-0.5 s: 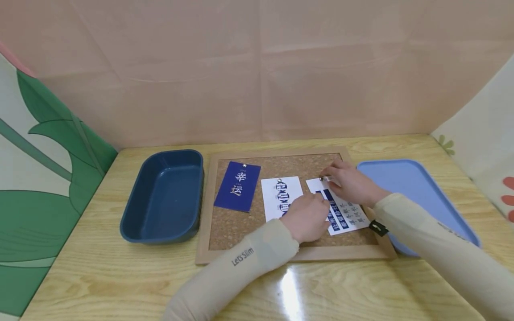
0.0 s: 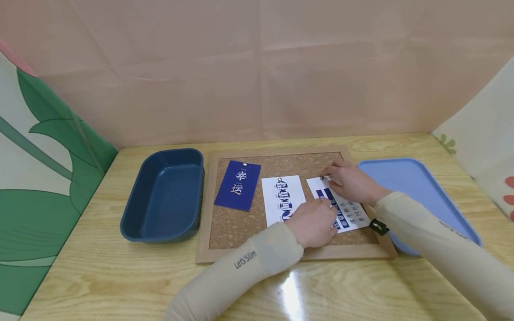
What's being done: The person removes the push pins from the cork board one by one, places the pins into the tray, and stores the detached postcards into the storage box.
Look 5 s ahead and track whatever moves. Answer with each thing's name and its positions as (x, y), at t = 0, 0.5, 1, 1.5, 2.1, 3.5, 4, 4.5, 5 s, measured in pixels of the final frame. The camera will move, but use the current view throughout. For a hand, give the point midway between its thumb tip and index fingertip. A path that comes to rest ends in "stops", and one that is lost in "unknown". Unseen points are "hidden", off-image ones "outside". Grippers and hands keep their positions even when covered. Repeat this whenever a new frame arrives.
small metal push pin: (322, 178) (322, 178) (322, 177) (322, 178) (322, 178) (331, 174) (345, 170) (358, 171) (367, 171)
right hand: (335, 179) (335, 179) (335, 179) (334, 177) (331, 179) (340, 177) (355, 168) (367, 168) (378, 170)

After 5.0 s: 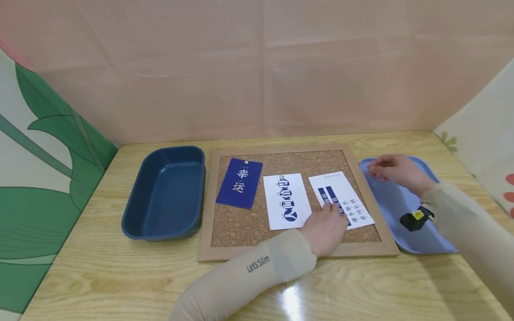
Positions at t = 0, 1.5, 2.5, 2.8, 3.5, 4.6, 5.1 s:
right hand: (380, 168) (379, 175) (367, 166) (362, 166) (351, 170) stops

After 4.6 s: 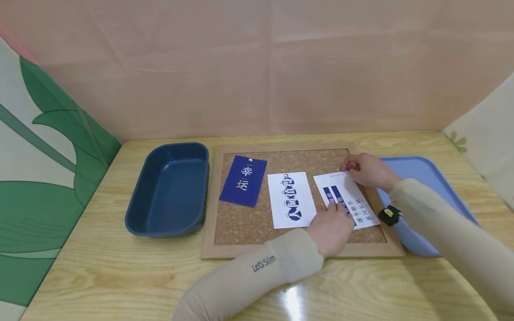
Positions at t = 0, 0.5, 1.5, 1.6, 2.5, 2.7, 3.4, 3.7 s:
left hand: (354, 226) (354, 224) (355, 224) (355, 224) (350, 224) (343, 219) (314, 209) (301, 204)

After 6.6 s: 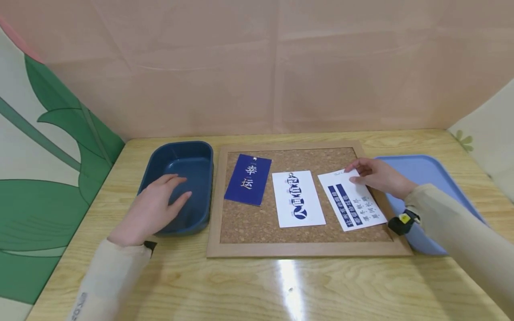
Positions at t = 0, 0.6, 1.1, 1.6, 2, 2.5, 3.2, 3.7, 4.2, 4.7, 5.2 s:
left hand: (197, 187) (174, 182) (161, 184) (154, 187) (152, 188) (152, 189) (150, 190) stops

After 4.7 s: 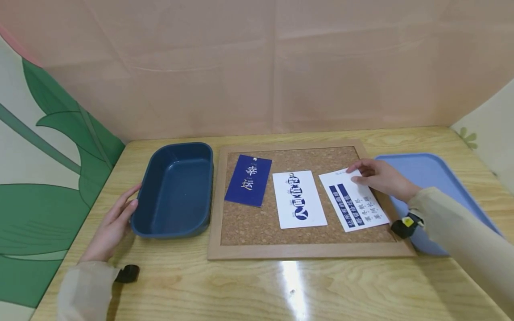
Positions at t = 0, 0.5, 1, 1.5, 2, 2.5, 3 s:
white postcard with two navy text stripes: (353, 198) (354, 196) (354, 194) (352, 189) (345, 186) (335, 183) (324, 180)
right hand: (359, 176) (360, 173) (360, 170) (359, 164) (352, 161) (343, 158) (332, 155)

